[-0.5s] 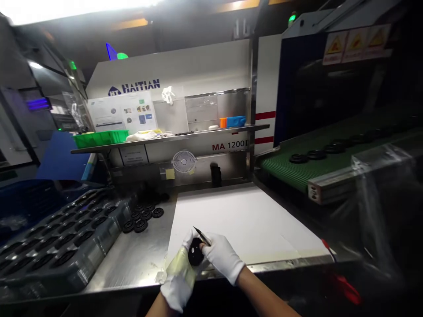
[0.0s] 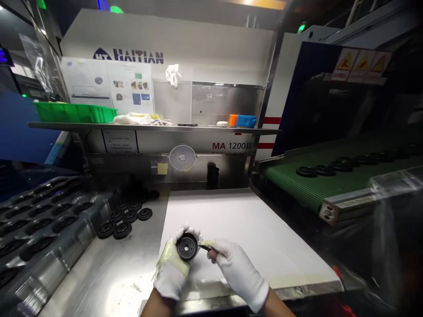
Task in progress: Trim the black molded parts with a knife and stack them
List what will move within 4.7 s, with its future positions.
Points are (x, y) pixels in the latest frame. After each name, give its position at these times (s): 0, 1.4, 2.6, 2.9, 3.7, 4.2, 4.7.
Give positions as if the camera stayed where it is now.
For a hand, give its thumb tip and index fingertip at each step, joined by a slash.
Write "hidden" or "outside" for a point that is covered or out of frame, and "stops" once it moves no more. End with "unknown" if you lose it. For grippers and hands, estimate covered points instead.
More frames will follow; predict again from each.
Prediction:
black molded disc: (187, 247) (189, 233) (192, 232) (190, 237) (185, 239) (181, 239) (173, 234)
slim metal trimming tool: (209, 249) hidden hidden hidden hidden hidden (229, 256)
left hand: (186, 233)/(184, 227) (188, 215)/(187, 214) (189, 217)/(187, 211) (188, 220)/(191, 216) (181, 222)/(181, 216) (178, 222)/(179, 216) (172, 216)/(176, 211)
right hand: (212, 250)/(211, 260) (200, 240)/(200, 248) (199, 246)/(199, 254) (203, 247)/(202, 253) (193, 256)/(192, 263) (187, 256)/(185, 264) (225, 264)/(225, 255)

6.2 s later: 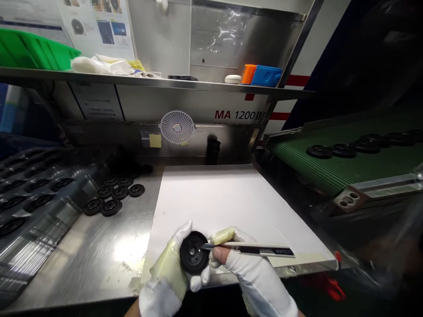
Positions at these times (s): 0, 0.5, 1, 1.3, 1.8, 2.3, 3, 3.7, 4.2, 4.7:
black molded disc: (194, 252) (193, 255) (196, 261) (196, 261) (194, 261) (196, 262) (193, 248) (197, 255) (200, 271) (199, 276)
white and black utility knife: (248, 249) (242, 244) (243, 247) (242, 247) (243, 251) (243, 251) (244, 253) (243, 260) (240, 246) (251, 253)
left hand: (194, 223)/(212, 246) (187, 224)/(205, 258) (191, 229)/(211, 270) (190, 229)/(215, 269) (193, 228)/(210, 277) (196, 228)/(211, 274) (198, 247)/(195, 233) (198, 261)/(202, 243) (213, 287)/(221, 266) (213, 290)/(222, 278)
right hand: (218, 246)/(213, 255) (208, 240)/(206, 243) (209, 248)/(207, 257) (211, 247)/(211, 264) (209, 248)/(210, 259) (210, 249)/(211, 268) (221, 244)/(226, 262) (215, 251)/(222, 265) (217, 254)/(224, 268) (223, 271)/(228, 274)

